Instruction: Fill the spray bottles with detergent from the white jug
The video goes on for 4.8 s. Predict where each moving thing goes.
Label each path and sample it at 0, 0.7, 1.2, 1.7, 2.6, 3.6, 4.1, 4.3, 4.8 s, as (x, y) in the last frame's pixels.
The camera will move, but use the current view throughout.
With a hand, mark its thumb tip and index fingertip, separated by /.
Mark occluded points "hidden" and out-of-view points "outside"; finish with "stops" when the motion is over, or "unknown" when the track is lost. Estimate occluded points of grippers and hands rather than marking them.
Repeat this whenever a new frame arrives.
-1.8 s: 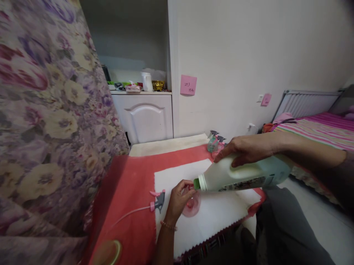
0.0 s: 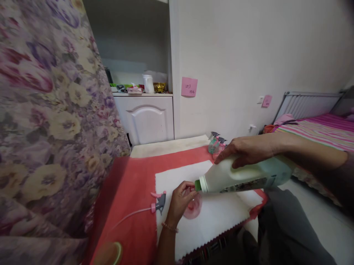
white detergent jug: (247, 174) (247, 175) (248, 177) (250, 183) (190, 160) (195, 157) stops
round pink spray bottle: (192, 206) (192, 206) (192, 207) (192, 206) (192, 202) (209, 207) (211, 208) (211, 210) (211, 207)
grey and pink spray head with tube: (160, 202) (160, 202) (160, 202) (160, 202) (160, 202) (160, 202) (160, 206) (162, 204) (170, 171)
left hand: (196, 193)/(195, 188) (197, 193)/(195, 188) (196, 193)/(195, 188) (196, 193)/(194, 187) (200, 219)/(190, 187) (224, 224)/(202, 194) (154, 214)/(158, 208) (161, 209)/(163, 208) (178, 179)/(171, 177)
right hand: (236, 169)/(216, 166) (236, 169)/(216, 166) (239, 170)/(219, 167) (243, 166)/(225, 155) (194, 167)/(198, 154) (217, 224)/(207, 193) (218, 223)/(206, 194) (214, 219)/(205, 194) (218, 222)/(207, 192)

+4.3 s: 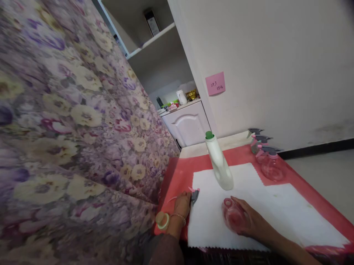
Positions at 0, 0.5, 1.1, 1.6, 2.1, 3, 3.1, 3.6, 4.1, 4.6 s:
grey and pink spray head with tube: (194, 196) (187, 174) (202, 173) (211, 178) (224, 189) (225, 189) stops
left hand: (192, 199)/(194, 198) (190, 182)/(188, 179) (211, 184)/(207, 177) (220, 187)/(214, 180) (231, 196)/(224, 188) (234, 198)/(228, 195) (234, 199)/(228, 195) (235, 199)/(228, 197) (233, 206)/(226, 194) (227, 197)/(227, 196)
right hand: (236, 226)/(231, 199) (239, 230)/(233, 197) (238, 229)/(233, 197) (238, 229)/(233, 196) (240, 228)/(234, 196) (239, 229)/(233, 197) (239, 229)/(234, 197) (245, 212)/(236, 197) (232, 204)/(230, 198) (232, 204)/(228, 199)

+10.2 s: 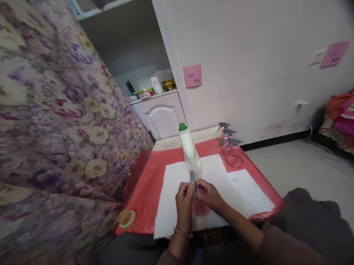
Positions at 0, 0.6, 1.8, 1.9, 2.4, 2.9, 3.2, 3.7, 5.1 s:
round pink spray bottle: (200, 205) (200, 207) (204, 200) (202, 201) (203, 197) (206, 196) (206, 197) (206, 197) hidden
grey and pink spray head with tube: (192, 182) (194, 182) (196, 179) (195, 179) (196, 178) (199, 178) (199, 179) (199, 179) hidden
left hand: (193, 185)/(196, 189) (193, 185)/(196, 189) (194, 195)/(194, 190) (194, 193)/(195, 187) (193, 194)/(195, 188) (196, 197)/(197, 190) (182, 198)/(182, 192) (174, 202)/(174, 196) (174, 201)/(173, 193)
right hand: (194, 195)/(194, 190) (193, 193)/(194, 189) (208, 198)/(205, 186) (207, 199)/(204, 186) (203, 206)/(204, 183) (205, 204)/(204, 181) (206, 205)/(205, 180) (206, 206)/(204, 184) unknown

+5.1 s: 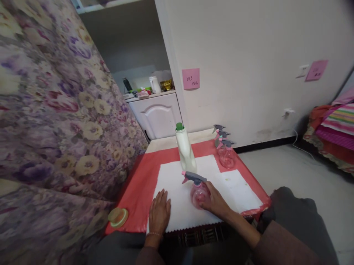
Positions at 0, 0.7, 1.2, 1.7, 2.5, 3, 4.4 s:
round pink spray bottle: hidden (201, 197) (199, 195) (199, 194) (212, 185) (212, 186) (235, 170)
grey and pink spray head with tube: hidden (194, 179) (191, 179) (191, 178) (208, 167) (207, 170) (236, 154)

